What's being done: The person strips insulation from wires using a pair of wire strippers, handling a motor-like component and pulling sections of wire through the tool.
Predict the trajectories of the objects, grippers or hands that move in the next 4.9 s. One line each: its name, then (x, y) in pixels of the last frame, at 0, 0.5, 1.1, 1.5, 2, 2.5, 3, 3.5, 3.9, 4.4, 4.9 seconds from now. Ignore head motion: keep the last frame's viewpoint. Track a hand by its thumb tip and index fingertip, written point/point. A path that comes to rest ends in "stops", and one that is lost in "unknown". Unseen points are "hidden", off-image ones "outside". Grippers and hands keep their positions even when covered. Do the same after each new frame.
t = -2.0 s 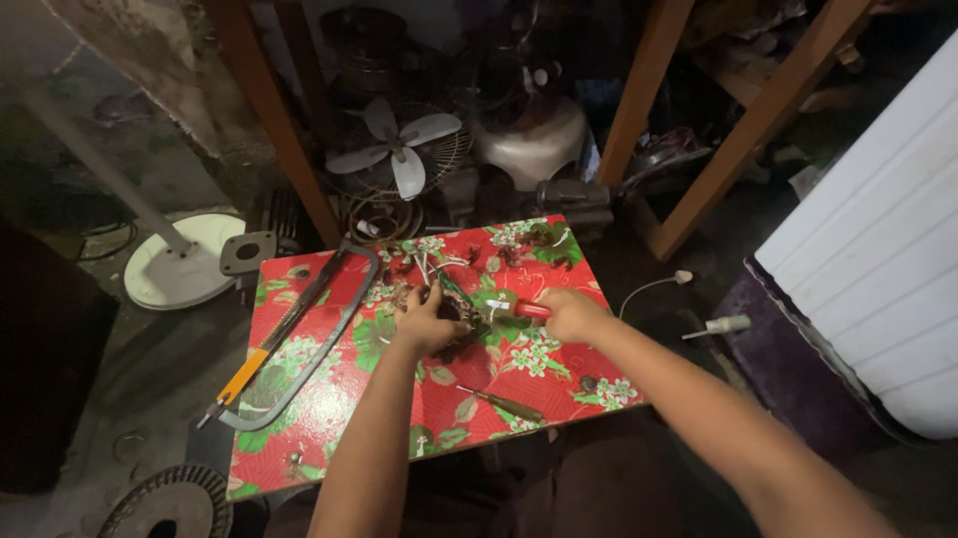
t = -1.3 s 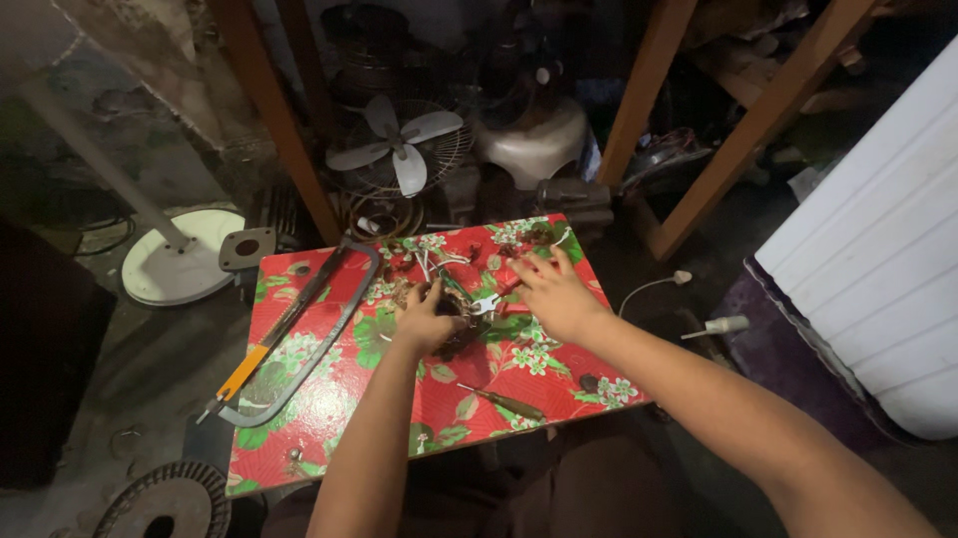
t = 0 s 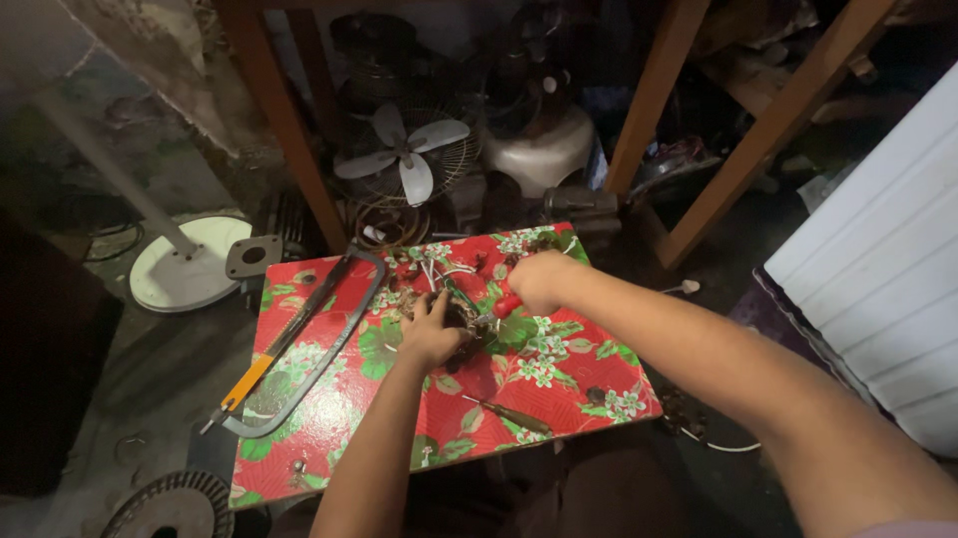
right hand: (534, 311)/(536, 300) (523, 329)/(549, 303) (538, 337)/(538, 316) (552, 313)/(544, 284) (558, 324)/(539, 318) (547, 312)/(536, 297) (542, 331)/(545, 304) (555, 332)/(541, 311) (544, 314)/(539, 302) (549, 322)/(540, 307) (541, 314)/(539, 304)

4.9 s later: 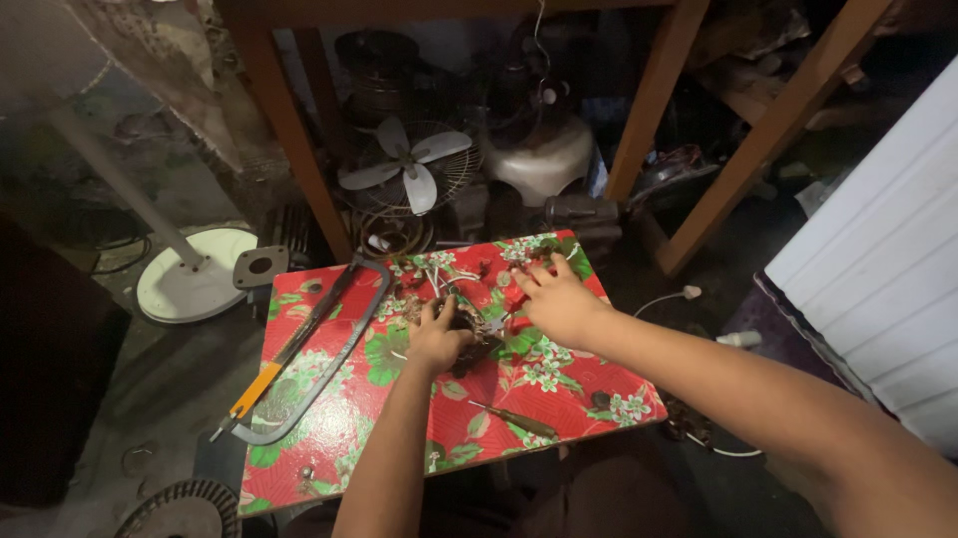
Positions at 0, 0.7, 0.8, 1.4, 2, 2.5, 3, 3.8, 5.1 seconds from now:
right hand: (544, 320)/(543, 310) (539, 317)/(533, 303) (541, 318)/(539, 304) (530, 322)/(531, 308) (535, 314)/(537, 307) (538, 323)/(545, 316) (531, 323)/(534, 312) (556, 335)/(542, 325) (501, 335)/(495, 318)

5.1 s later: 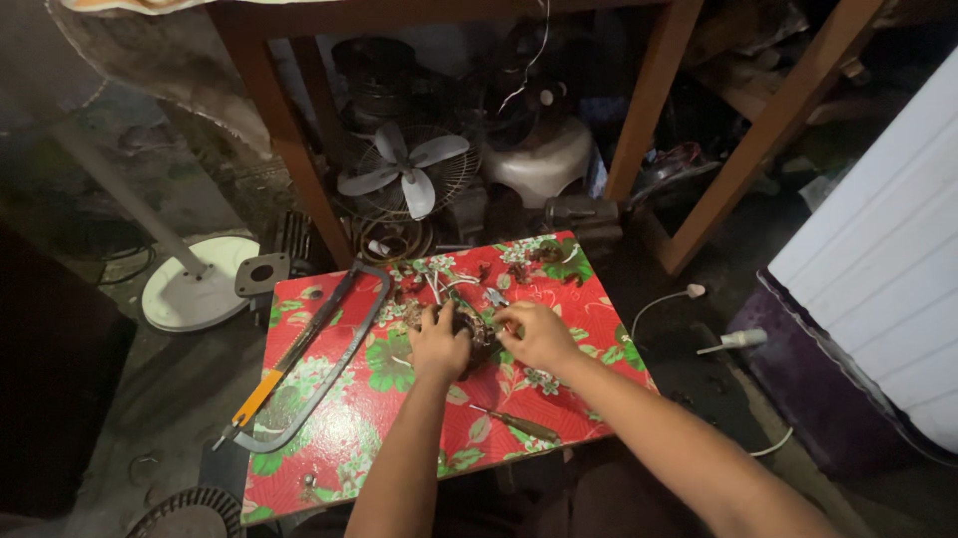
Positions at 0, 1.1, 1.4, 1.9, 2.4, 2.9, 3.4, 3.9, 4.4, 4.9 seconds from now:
left hand: (467, 331)/(450, 298) (471, 332)/(462, 314) (470, 334)/(462, 327) (472, 332)/(465, 321) (472, 332)/(464, 327) (471, 332)/(463, 329) (471, 332)/(465, 328) (472, 331)/(465, 328) (474, 334)/(468, 331) (489, 339)/(476, 327)
right hand: (501, 338)/(495, 321) (490, 337)/(492, 333) (488, 341)/(491, 335) (492, 333)/(494, 332) (489, 342)/(492, 337) (489, 341)/(491, 338) (491, 342)/(494, 340) (492, 340)/(495, 335) (491, 342)/(495, 342) (499, 334)/(501, 331)

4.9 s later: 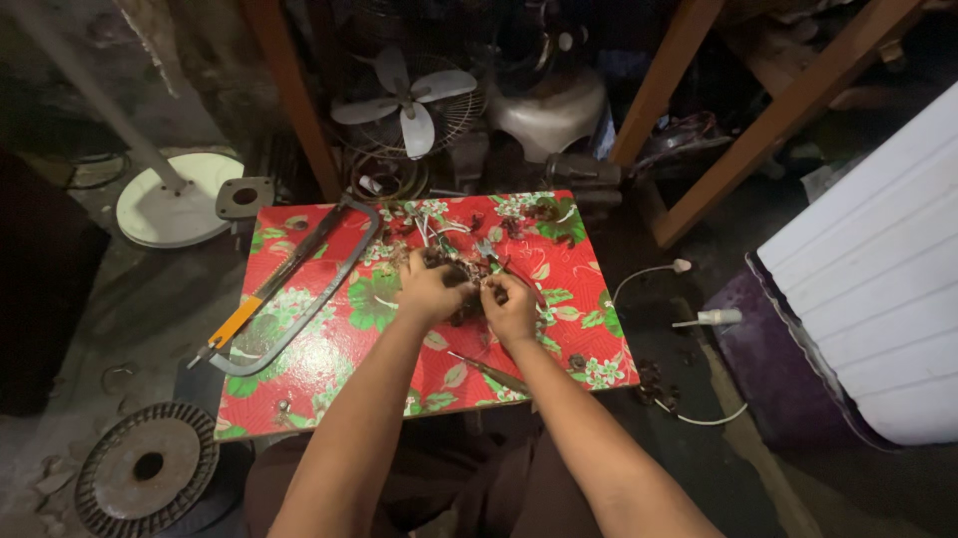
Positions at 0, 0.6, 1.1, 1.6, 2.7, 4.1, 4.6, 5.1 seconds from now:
red-handled cutting pliers: (503, 266) (503, 266) (501, 268) (496, 278) (506, 290) stops
left hand: (473, 291)/(461, 277) (459, 303)/(463, 281) (471, 296)/(464, 288) (466, 310)/(459, 299) (471, 309)/(461, 293) stops
right hand: (484, 286)/(487, 283) (493, 280)/(494, 290) (502, 282)/(510, 282) (501, 308)/(514, 289) (547, 312)/(533, 300) (539, 300)/(531, 293) (532, 302)/(531, 274) (520, 307)/(525, 285)

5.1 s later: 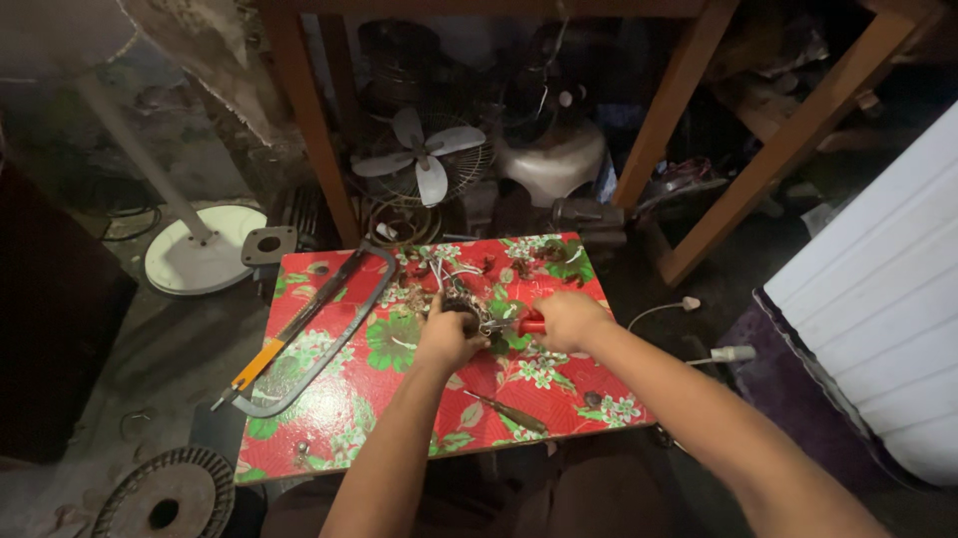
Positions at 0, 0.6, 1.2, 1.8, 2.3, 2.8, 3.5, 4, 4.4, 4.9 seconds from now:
red-handled cutting pliers: (521, 324) (525, 320) (531, 312) (531, 310) (530, 310) (524, 314) (524, 311) (528, 322) (528, 325) (565, 329)
left hand: (488, 347)/(478, 328) (481, 347)/(474, 328) (486, 324)/(481, 318) (478, 323)/(474, 315) (487, 320)/(477, 321) (479, 324)/(464, 318) (474, 307)/(469, 304) (491, 335)/(481, 324) (485, 328)/(479, 323) (481, 315)/(473, 313)
right hand: (537, 344)/(542, 323) (527, 337)/(529, 318) (537, 333)/(550, 302) (538, 333)/(551, 303) (538, 333)/(551, 304) (517, 333)/(539, 291) (541, 285)/(538, 283) (545, 346)/(547, 302) (549, 354)/(548, 334) (493, 340)/(504, 334)

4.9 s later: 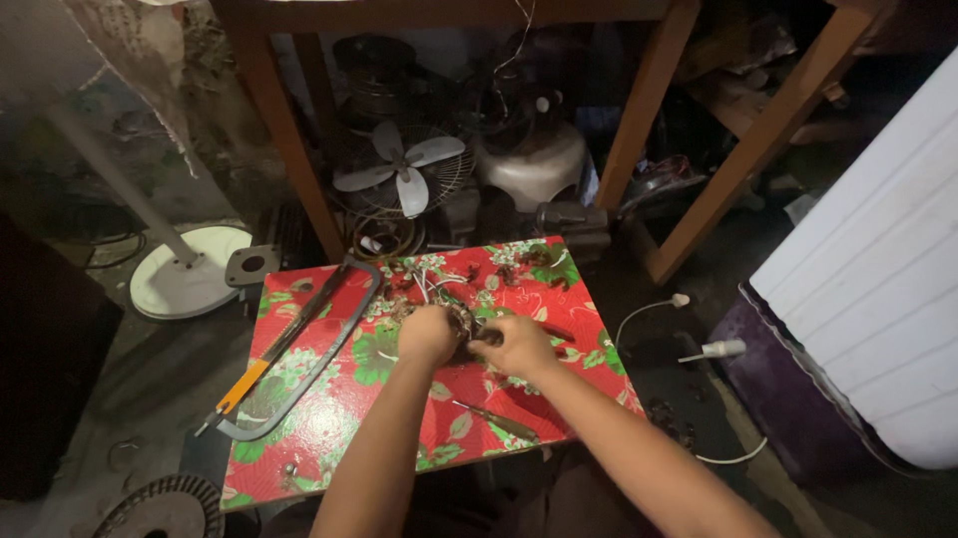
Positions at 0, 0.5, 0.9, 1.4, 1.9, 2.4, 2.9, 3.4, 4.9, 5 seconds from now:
red-handled cutting pliers: (545, 333) (545, 333) (545, 333) (520, 323) (498, 322) (491, 318) (478, 302) (479, 307) (542, 332) (542, 332)
brown-handled screwdriver: (497, 420) (497, 420) (497, 420) (497, 420) (497, 420) (497, 420) (497, 420) (497, 420) (496, 417) (495, 400)
left hand: (460, 325)/(453, 323) (455, 321)/(448, 325) (460, 325)/(453, 324) (464, 344)/(458, 322) stops
right hand: (472, 349)/(484, 342) (476, 342)/(476, 334) (471, 343)/(478, 336) (549, 348)/(547, 336) (546, 342)/(532, 324) (526, 330)/(528, 316) (483, 311)/(489, 299) (485, 294)/(490, 286) (494, 409)/(506, 388) (499, 410)/(510, 396)

